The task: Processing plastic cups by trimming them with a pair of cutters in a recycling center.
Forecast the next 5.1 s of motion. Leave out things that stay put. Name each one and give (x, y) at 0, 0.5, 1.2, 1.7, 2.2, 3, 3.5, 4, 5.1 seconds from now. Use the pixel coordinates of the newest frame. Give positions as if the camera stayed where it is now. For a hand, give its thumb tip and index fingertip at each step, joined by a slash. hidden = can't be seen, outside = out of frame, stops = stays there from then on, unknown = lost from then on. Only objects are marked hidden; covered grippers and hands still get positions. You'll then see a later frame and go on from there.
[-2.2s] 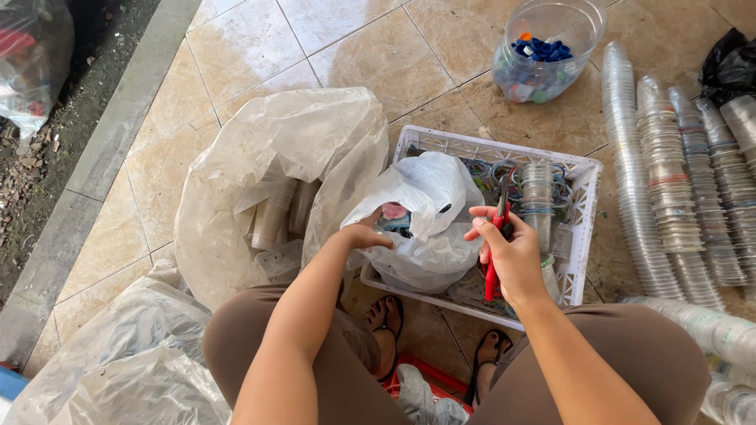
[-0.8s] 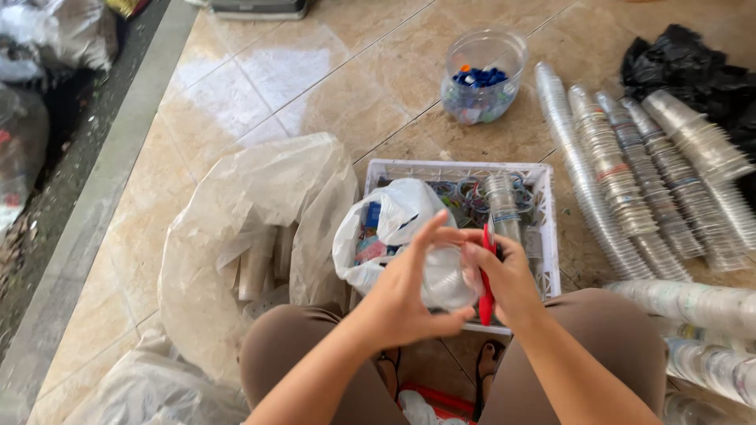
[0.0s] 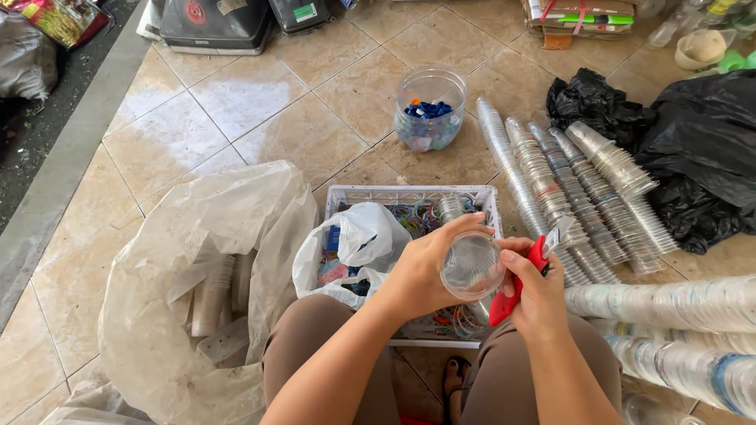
red-handled cutter: (527, 272) (515, 283) (464, 299) (447, 294) (432, 298) (441, 292) (446, 292) (449, 291) (454, 298)
clear plastic cup: (470, 264) (460, 262) (421, 279) (380, 293) (372, 286) (385, 291) (388, 295) (392, 298) (379, 298)
left hand: (489, 282)/(482, 210) (469, 284)/(454, 209) (434, 305)/(409, 213) (390, 317)/(370, 228) (380, 312)/(377, 255) (388, 311)/(394, 254) (393, 317)/(397, 262) (403, 327)/(403, 266) (397, 325)/(395, 258)
right hand: (505, 255)/(503, 250) (486, 264)/(488, 245) (454, 254)/(442, 260) (455, 261)/(424, 268) (412, 299)/(416, 288) (414, 300)/(427, 283) (412, 299)/(429, 284) (417, 297)/(434, 280) (429, 306)/(438, 291)

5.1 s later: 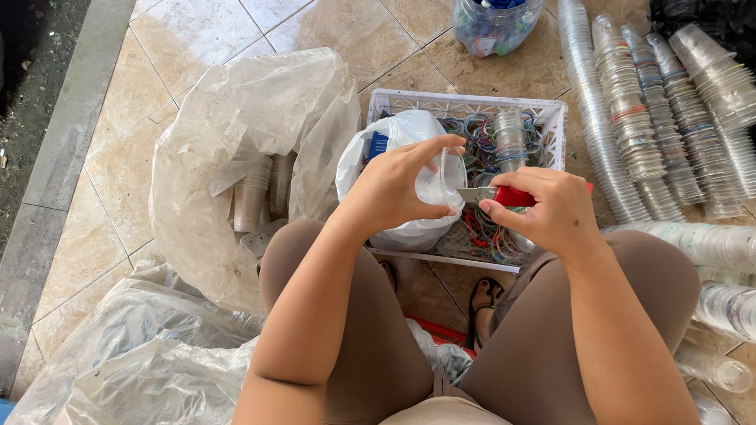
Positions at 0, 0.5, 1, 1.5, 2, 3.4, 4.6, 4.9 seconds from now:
clear plastic cup: (435, 183) (444, 187) (438, 182) (443, 188) (443, 179) (447, 176) (457, 185) (453, 187)
left hand: (452, 215)/(461, 138) (447, 213)/(470, 148) (447, 214)/(462, 144) (447, 217)/(466, 150) (455, 212)/(461, 138) (455, 206)/(457, 133) (469, 218)/(463, 146) (467, 213)/(462, 149)
right hand: (485, 202)/(496, 188) (479, 200)/(494, 183) (475, 193)/(492, 180) (472, 198)/(492, 181) (490, 178)/(489, 177) (492, 195)/(498, 184) (491, 178)/(501, 187) (498, 186)/(502, 188)

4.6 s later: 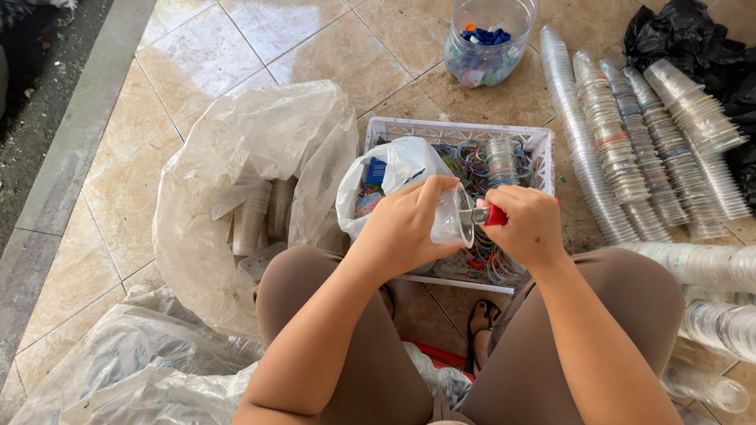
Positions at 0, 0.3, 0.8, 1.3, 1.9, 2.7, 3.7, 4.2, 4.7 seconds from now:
red-handled cutter: (496, 215) (496, 217) (500, 217) (497, 222) (492, 221) (490, 221) (496, 213) (528, 220) (559, 239)
clear plastic cup: (450, 216) (446, 218) (444, 217) (447, 225) (437, 215) (444, 224) (453, 223) (491, 219) (486, 216)
left hand: (462, 247)/(455, 180) (460, 242)/(453, 183) (456, 246)/(446, 187) (463, 258)/(445, 200) (447, 241)/(439, 192) (454, 251)/(446, 202) (464, 255)/(454, 201) (496, 256)/(493, 201) (470, 233)/(492, 203)
right hand: (483, 206)/(493, 215) (490, 214)/(494, 216) (495, 218)/(499, 215) (498, 219)/(497, 221) (497, 223)/(486, 209) (491, 222)/(485, 212) (454, 230)/(462, 206) (507, 220)/(517, 224) (528, 244)/(526, 244)

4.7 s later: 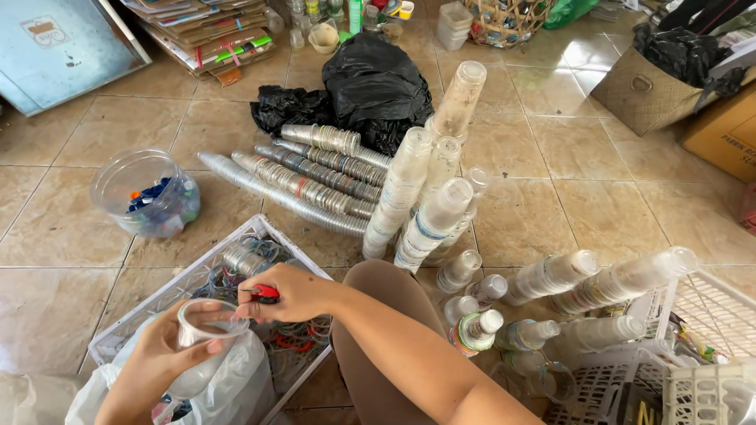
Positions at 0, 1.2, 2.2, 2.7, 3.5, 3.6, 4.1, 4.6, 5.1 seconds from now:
red-handled cutter: (265, 294) (257, 303) (256, 307) (262, 309) (256, 275) (259, 271) (262, 283) (261, 287) (270, 290)
clear plastic cup: (210, 327) (189, 345) (192, 343) (206, 347) (222, 294) (220, 297) (209, 301) (209, 304) (221, 305)
left hand: (218, 347)/(220, 308) (165, 340)/(231, 315) (164, 338)/(230, 323) (173, 336)/(237, 313) (258, 310)/(211, 270) (256, 307)/(178, 272) (235, 307)/(202, 291) (247, 314)/(184, 267) (251, 321)/(207, 265)
right hand: (249, 317)/(248, 318) (228, 324)/(238, 329) (228, 314)/(240, 323) (236, 306)/(246, 314) (241, 289)/(248, 297) (242, 285)/(246, 295) (237, 287)/(242, 299) (240, 297)/(243, 309) (246, 303)/(253, 311)

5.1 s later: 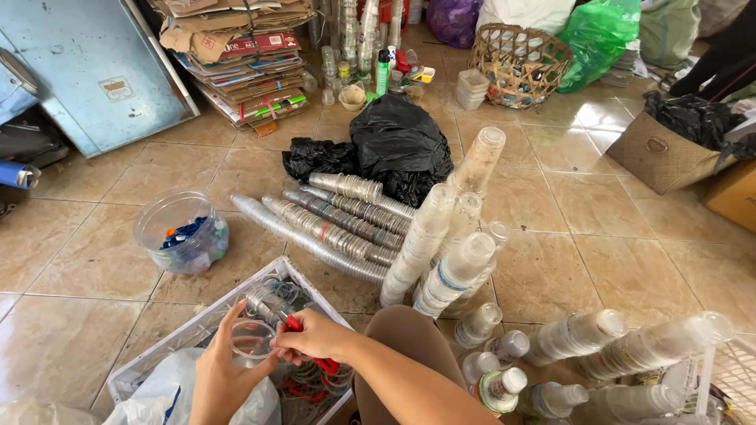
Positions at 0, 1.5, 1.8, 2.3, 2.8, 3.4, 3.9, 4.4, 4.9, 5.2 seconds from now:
red-handled cutter: (298, 331) (240, 368) (236, 372) (231, 382) (298, 326) (295, 321) (244, 362) (226, 391) (258, 334) (285, 314)
clear plastic cup: (252, 342) (195, 387) (189, 394) (179, 406) outside (148, 413) outside outside (182, 373) (241, 333)
left hand: (277, 361)/(243, 303) (221, 403)/(205, 360) (216, 407)/(200, 375) (209, 418)/(190, 390) outside (183, 401)/(138, 413) outside outside (225, 377)/(159, 344) (261, 349)/(206, 305)
right hand: (274, 342)/(280, 351) (224, 396)/(234, 398) (222, 399)/(233, 400) (217, 409)/(232, 414) (268, 331)/(279, 338) (268, 331)/(269, 333) (213, 380)/(214, 377) (191, 406)/(186, 401) (229, 335)/(220, 329) (260, 312)/(253, 299)

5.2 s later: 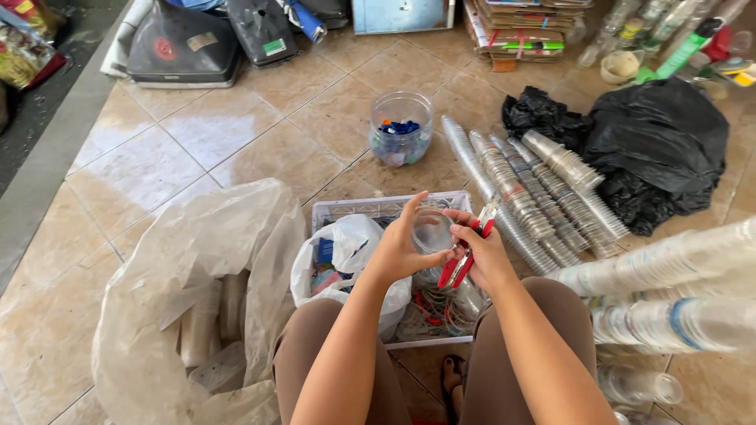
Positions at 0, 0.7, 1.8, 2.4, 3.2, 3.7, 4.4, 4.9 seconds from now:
red-handled cutter: (469, 243) (494, 243) (464, 271) (464, 273) (459, 275) stops
clear plastic cup: (432, 234) (462, 233) (413, 202) (417, 207) (407, 205) (406, 204) (416, 206) (407, 198)
left hand: (448, 258)/(427, 194) (445, 240)/(448, 205) (427, 203)/(413, 200) (426, 205)/(403, 205) (423, 201)/(401, 199) (415, 199)/(399, 201) (412, 208)/(404, 201) (408, 197)/(404, 200)
right hand: (452, 228)/(450, 214) (482, 218)/(479, 214) (455, 225)/(447, 240) (455, 228)/(446, 243) (451, 232)/(441, 247) (446, 232)/(438, 250) (454, 227)/(442, 241) (457, 227)/(450, 235)

